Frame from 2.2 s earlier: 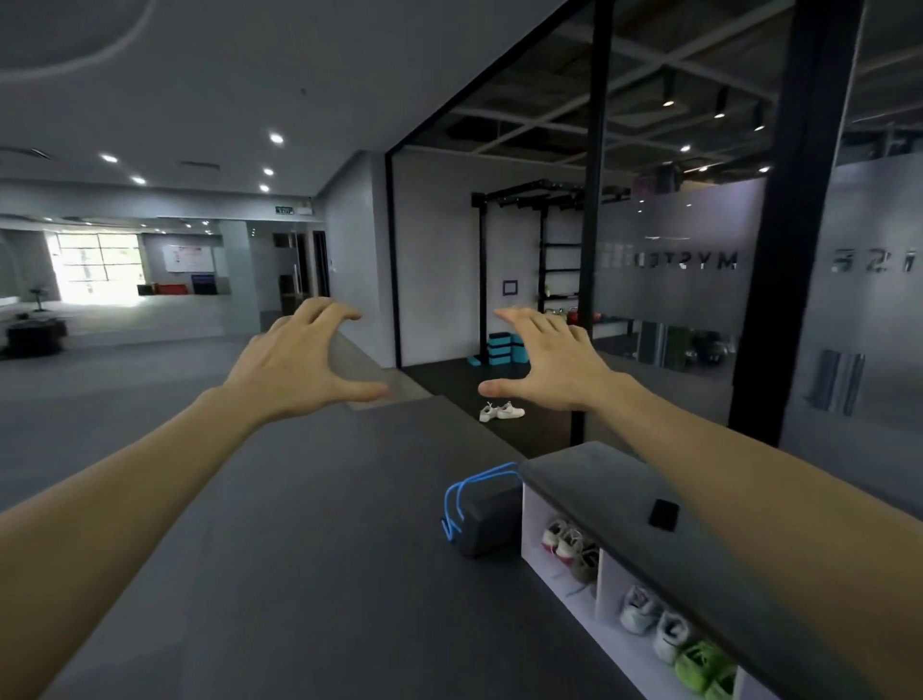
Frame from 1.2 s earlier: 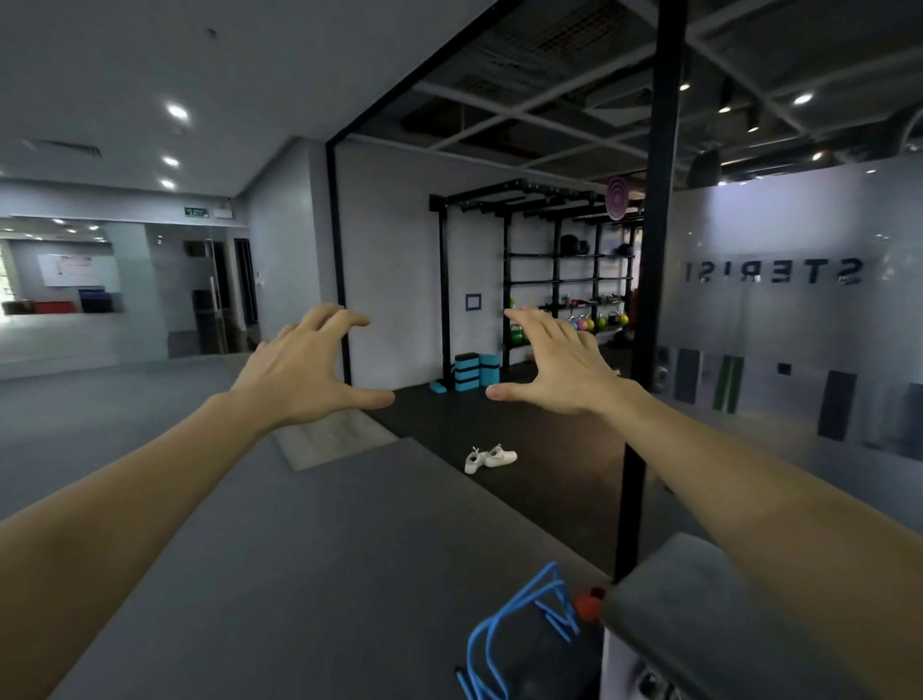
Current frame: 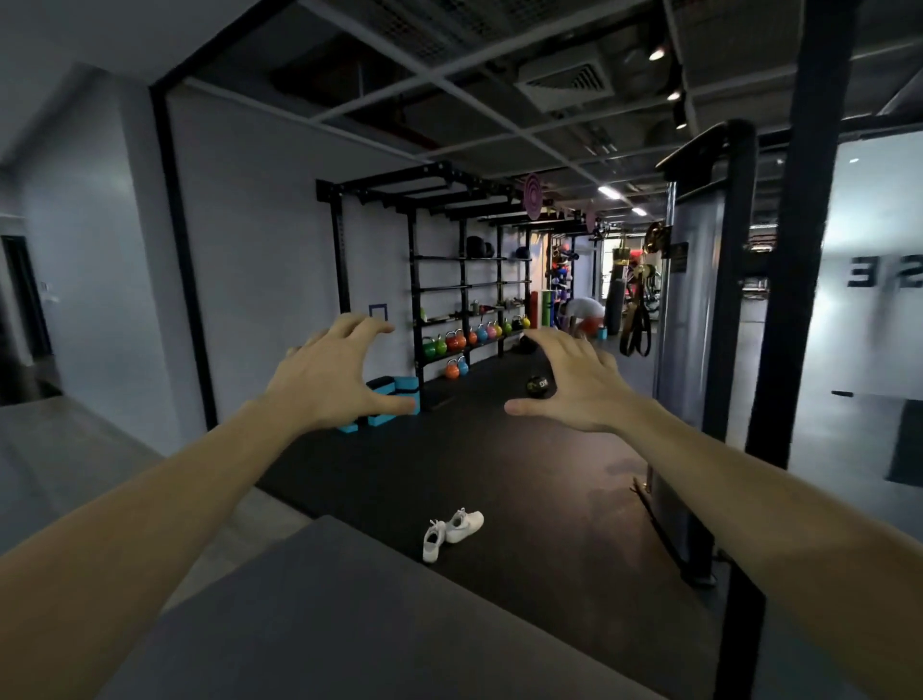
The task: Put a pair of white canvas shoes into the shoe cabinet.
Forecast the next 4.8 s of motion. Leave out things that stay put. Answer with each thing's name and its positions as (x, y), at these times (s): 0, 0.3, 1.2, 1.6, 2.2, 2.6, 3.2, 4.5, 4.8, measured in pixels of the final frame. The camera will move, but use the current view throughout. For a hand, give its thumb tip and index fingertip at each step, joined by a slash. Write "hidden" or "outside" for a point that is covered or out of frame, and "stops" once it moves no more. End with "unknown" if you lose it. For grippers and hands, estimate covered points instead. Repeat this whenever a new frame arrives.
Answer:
white sneaker: (433, 541) (433, 541) (433, 541) (433, 541) (433, 541) (433, 541) (433, 541) (438, 454) (443, 389)
white sneaker: (464, 527) (464, 527) (464, 527) (464, 527) (464, 527) (464, 527) (464, 527) (465, 461) (469, 397)
left hand: (419, 397)/(392, 321) (390, 363)/(375, 314) (411, 332)/(406, 309) (419, 335)/(415, 317) (430, 373)/(429, 362) (436, 446)/(435, 438) (435, 535)/(433, 527) (439, 460)/(434, 458) (444, 397)/(439, 396)
right hand: (501, 401)/(521, 324) (448, 363)/(466, 311) (444, 333)/(455, 309) (446, 335)/(456, 316) (447, 373)/(455, 363) (448, 445)/(455, 436) (444, 526)/(452, 520) (452, 465)/(455, 461) (457, 402)/(459, 400)

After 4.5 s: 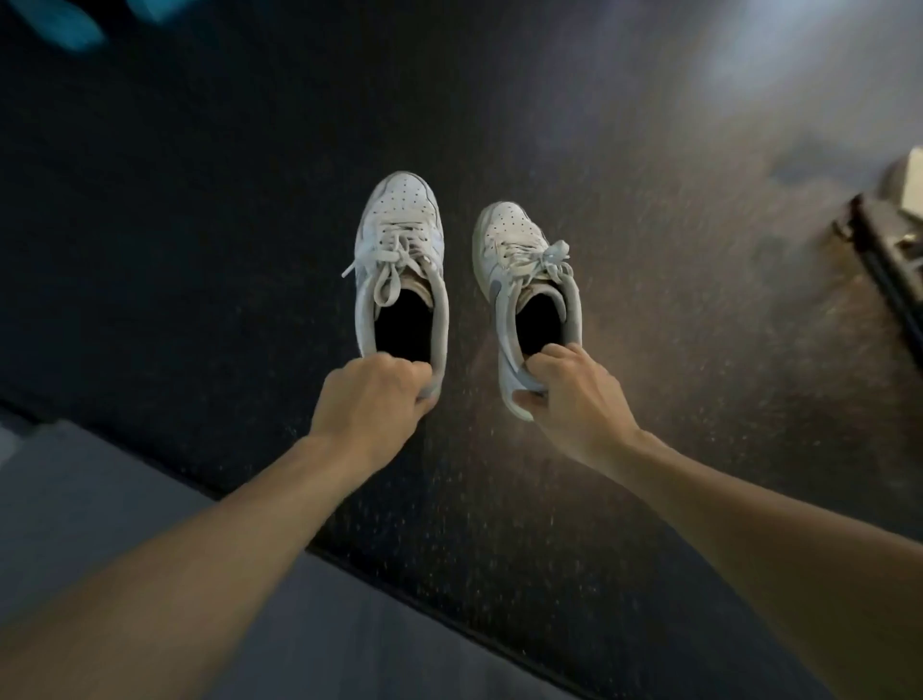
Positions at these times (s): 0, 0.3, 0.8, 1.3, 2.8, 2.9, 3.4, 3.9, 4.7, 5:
white sneaker: (401, 281) outside hidden hidden hidden hidden hidden hidden hidden hidden
white sneaker: (528, 297) outside hidden hidden hidden hidden hidden hidden hidden hidden
left hand: (437, 388)/(409, 402) outside unknown
right hand: (509, 395)/(532, 390) outside unknown

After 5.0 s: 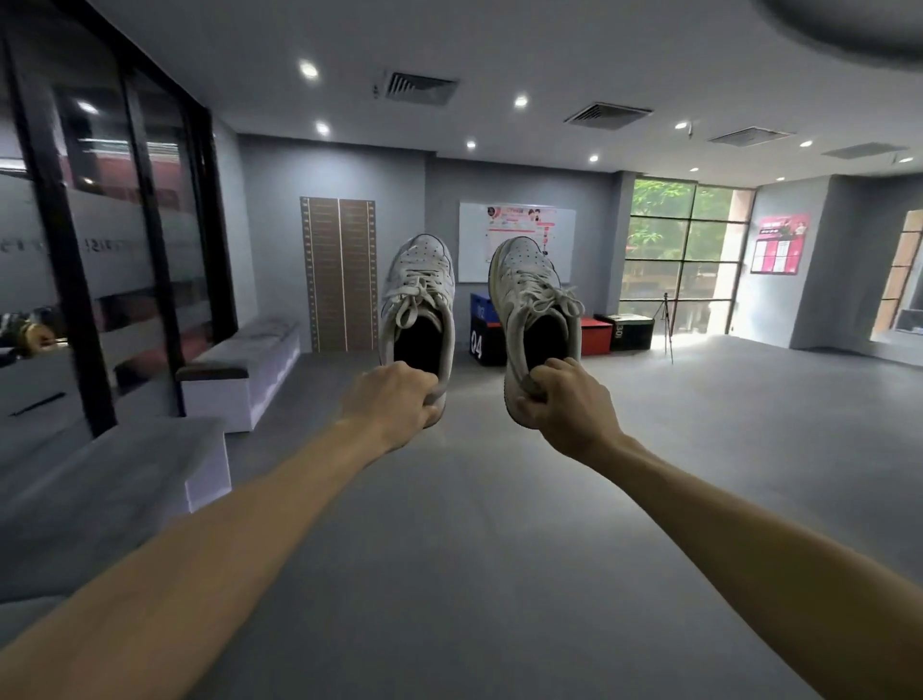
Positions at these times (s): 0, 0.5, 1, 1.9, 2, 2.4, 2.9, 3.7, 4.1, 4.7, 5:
white sneaker: (418, 318) (410, 293) (424, 280) (386, 268) (375, 269) (338, 272) (300, 278) (249, 323) (252, 381) (265, 433) (257, 451)
white sneaker: (534, 322) (474, 294) (468, 279) (415, 268) (402, 268) (358, 270) (308, 277) (254, 318) (258, 375) (273, 422) (264, 439)
left hand: (438, 403)/(419, 405) (421, 332)/(410, 332) (429, 308)/(423, 308) (391, 286)/(388, 286) (381, 286)/(379, 286) (345, 288)/(345, 289) (307, 295)/(310, 295) (254, 340)/(259, 340) (260, 396)/(263, 395) (278, 442)/(278, 442) (272, 457)/(272, 457)
right hand: (517, 389)/(544, 401) (466, 330)/(477, 333) (463, 305)/(470, 307) (412, 286)/(418, 286) (401, 286)/(408, 287) (360, 289)/(369, 286) (314, 295)/(318, 294) (256, 337)/(264, 335) (263, 391)/(271, 387) (282, 435)/(288, 429) (275, 449)/(279, 444)

